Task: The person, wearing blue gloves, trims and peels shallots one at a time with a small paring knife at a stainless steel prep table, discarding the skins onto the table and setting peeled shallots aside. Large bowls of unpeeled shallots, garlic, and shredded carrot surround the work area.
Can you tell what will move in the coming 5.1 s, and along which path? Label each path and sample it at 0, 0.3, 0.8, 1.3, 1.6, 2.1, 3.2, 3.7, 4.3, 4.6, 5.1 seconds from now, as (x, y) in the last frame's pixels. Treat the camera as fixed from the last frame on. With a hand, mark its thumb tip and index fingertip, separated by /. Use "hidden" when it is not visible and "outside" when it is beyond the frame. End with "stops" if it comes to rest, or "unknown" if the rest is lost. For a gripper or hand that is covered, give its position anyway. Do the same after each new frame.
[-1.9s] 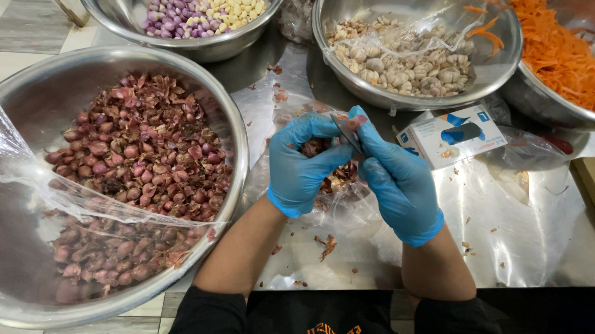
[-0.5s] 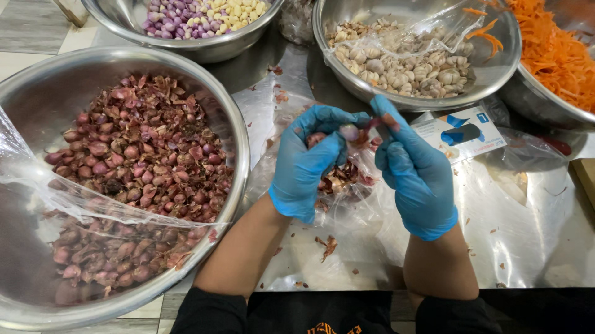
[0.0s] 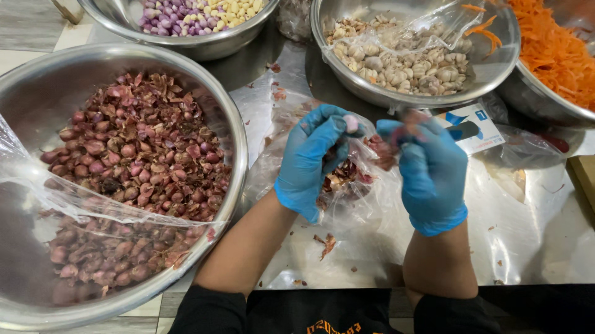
dark-bladed paring knife: (398, 137) (357, 150) (434, 146) (424, 136) (418, 130) (410, 121) (363, 149) (395, 139) (364, 137) (348, 143) (391, 131)
small pale pink shallot: (350, 123) (327, 115) (367, 138) hidden hidden hidden hidden hidden hidden hidden hidden
round purple shallot: hidden hidden hidden hidden hidden (362, 124) (374, 146) (378, 153) (367, 141) (279, 108) (356, 139)
handful of unpeeled reddish-brown shallots: hidden hidden hidden (336, 127) (338, 116) hidden (343, 162) (345, 166) (343, 149) hidden hidden
left hand: (343, 120)/(348, 122) (320, 115)/(324, 113) (354, 129)/(359, 126) (324, 105)/(330, 108) (330, 92)/(337, 101) (351, 115)/(364, 112) (369, 163)/(368, 143) (372, 167)/(378, 149) (343, 148)/(354, 138) (285, 110)/(292, 104) (358, 143)/(355, 130)
right hand: (404, 144)/(396, 133) (368, 165)/(371, 144) (377, 157)/(390, 108) (319, 84)/(332, 87) outside/(311, 7) (372, 147)/(375, 105) (377, 162)/(379, 119) (409, 158)/(391, 137) (386, 138)/(367, 124) (365, 146)/(361, 112) (405, 163)/(388, 124)

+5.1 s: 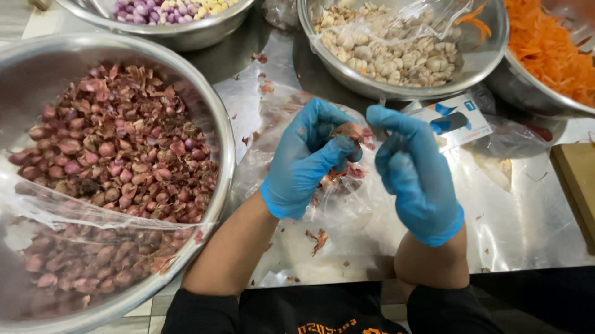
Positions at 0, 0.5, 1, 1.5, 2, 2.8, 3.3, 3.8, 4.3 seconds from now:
dark-bladed paring knife: (383, 125) (356, 143) (368, 139) (385, 116) (365, 133) (352, 120) (353, 123) (363, 119) (365, 129)
round purple shallot: (348, 134) (355, 134) (358, 143) (355, 140) (341, 128) (342, 129) (340, 119) stops
handful of unpeeled reddish-brown shallots: hidden hidden (330, 158) (323, 152) (313, 145) (316, 150) (309, 142) hidden hidden
left hand: (350, 137)/(346, 124) (352, 142)/(348, 132) (361, 156)/(356, 145) (350, 150)/(353, 130) (348, 139)/(346, 110) (346, 141)/(340, 104) (347, 134)/(339, 102) (335, 125)/(348, 106) (334, 129)/(344, 94)
right hand: (398, 158)/(379, 117) (368, 154)/(367, 115) (378, 161)/(375, 127) (398, 141)/(378, 144) (379, 144)/(374, 102) (365, 144)/(351, 114) (371, 151)/(363, 101) (373, 140)/(358, 110) (375, 150)/(382, 88)

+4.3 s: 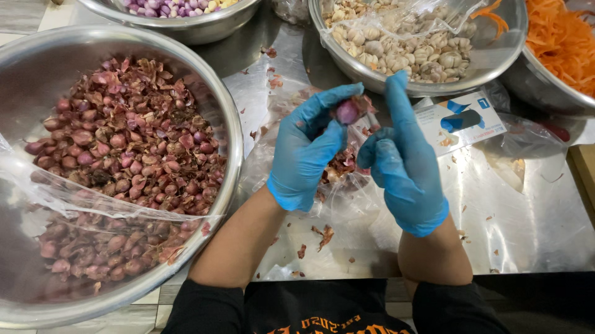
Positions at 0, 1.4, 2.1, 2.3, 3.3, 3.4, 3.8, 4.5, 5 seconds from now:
dark-bladed paring knife: (374, 125) (365, 109) (342, 119) (358, 120) (357, 128) (356, 128) (373, 127) (377, 132) (358, 134)
round purple shallot: (348, 111) (346, 108) (347, 118) (345, 116) (352, 120) (351, 120) (354, 120) (363, 134) (360, 127)
left hand: (341, 124)/(353, 89) (346, 119)/(348, 87) (352, 129)/(350, 99) (346, 126)/(350, 93) (354, 135)/(349, 100) (354, 135)/(350, 103) (355, 136)/(353, 101) (357, 149)/(368, 121) (354, 137)/(364, 96)
right hand: (383, 146)/(392, 83) (380, 131)/(402, 73) (366, 148)/(364, 106) (369, 140)/(363, 104) (377, 150)/(371, 105) (374, 149)/(369, 104) (377, 149)/(380, 95) (381, 139)/(373, 107) (373, 151)/(374, 116)

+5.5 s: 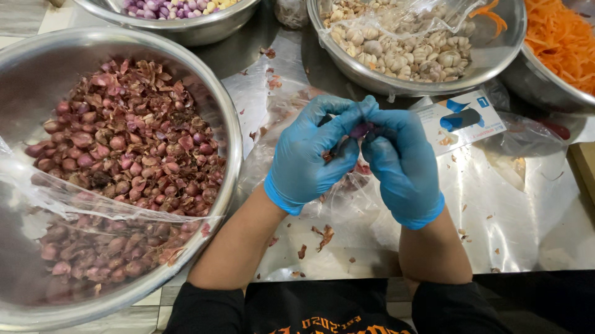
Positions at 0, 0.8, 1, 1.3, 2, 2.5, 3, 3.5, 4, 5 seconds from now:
dark-bladed paring knife: (363, 121) (384, 118) (366, 133) (360, 142) (374, 128) (360, 147) (354, 139) (370, 123) (366, 118) (365, 120)
round purple shallot: (360, 129) (359, 122) (360, 123) (358, 129) (357, 126) (357, 131) (353, 130) (348, 128) (351, 120) (350, 118)
left hand: (354, 139)/(365, 102) (359, 129)/(366, 110) (356, 142)/(361, 112) (349, 146)/(352, 113) (355, 136)/(358, 114) (352, 143)/(352, 120) (352, 143)/(351, 130) (349, 138)/(351, 112) (354, 133)/(356, 106) (353, 135)/(350, 101)
right hand: (377, 142)/(373, 120) (388, 143)/(384, 117) (378, 152)/(381, 101) (374, 160)/(374, 109) (381, 152)/(382, 103) (372, 163)/(370, 115) (369, 159)/(365, 118) (387, 144)/(363, 115) (379, 145)/(369, 110) (372, 149)/(364, 102)

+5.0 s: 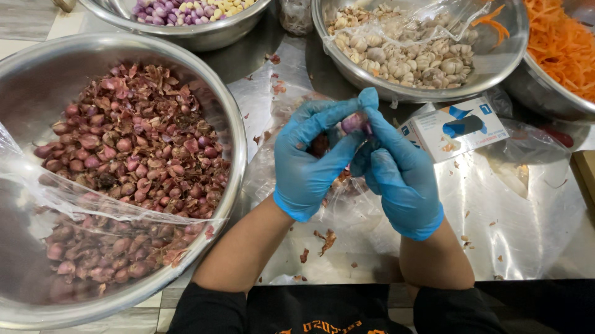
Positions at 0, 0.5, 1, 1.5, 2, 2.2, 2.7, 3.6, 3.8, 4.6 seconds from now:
dark-bladed paring knife: (367, 125) (363, 126) (376, 127) (376, 126) (409, 123) (407, 121) (388, 138) (374, 134) (361, 133) (349, 129)
left hand: (356, 140)/(353, 107) (354, 139)/(350, 112) (343, 132)/(349, 109) (358, 138)/(354, 106) (356, 151)/(357, 122) (351, 134)/(356, 109) (352, 133)/(348, 110) (346, 127)/(354, 112) (342, 127)/(354, 114) (330, 110)/(345, 109)
right hand: (374, 154)/(367, 108) (375, 153)/(368, 114) (393, 143)/(365, 118) (386, 139)/(360, 116) (415, 139)/(398, 108) (414, 149)/(413, 100) (392, 154)/(395, 92) (390, 154)/(399, 88) (375, 150)/(375, 102) (365, 151)/(368, 102)

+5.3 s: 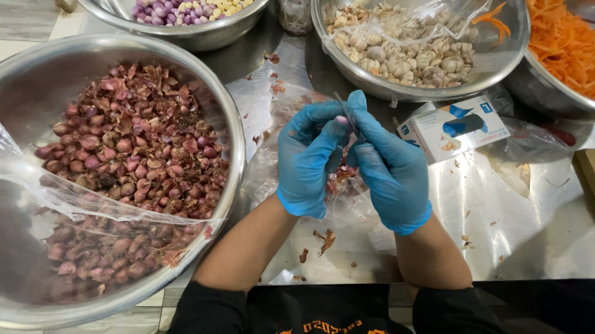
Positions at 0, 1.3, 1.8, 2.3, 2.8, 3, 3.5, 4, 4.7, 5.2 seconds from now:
dark-bladed paring knife: (351, 121) (426, 133) (469, 115) (447, 133) (416, 77) (430, 52) (491, 193) (430, 271) (346, 198) (320, 176)
round purple shallot: (342, 122) (362, 137) (361, 127) (386, 131) hidden hidden hidden hidden hidden hidden
handful of unpeeled reddish-brown shallots: hidden hidden hidden hidden (362, 118) (329, 115) hidden hidden hidden hidden
left hand: (338, 121)/(342, 113) (364, 141)/(362, 126) (354, 129)/(372, 110) (375, 122)/(387, 119) (349, 86)/(365, 82) (321, 82)/(339, 83) (340, 313)/(354, 225) (396, 318)/(382, 299) (357, 298)/(351, 294) (358, 237)/(353, 246)
right hand: (362, 147)/(358, 107) (377, 134)/(377, 130) (412, 119)/(412, 116) (388, 144)/(393, 112) (385, 104)/(380, 95) (402, 91)/(390, 83) (527, 197)/(464, 200) (363, 228)/(345, 203) (317, 215)/(300, 207) (340, 138)/(324, 114)

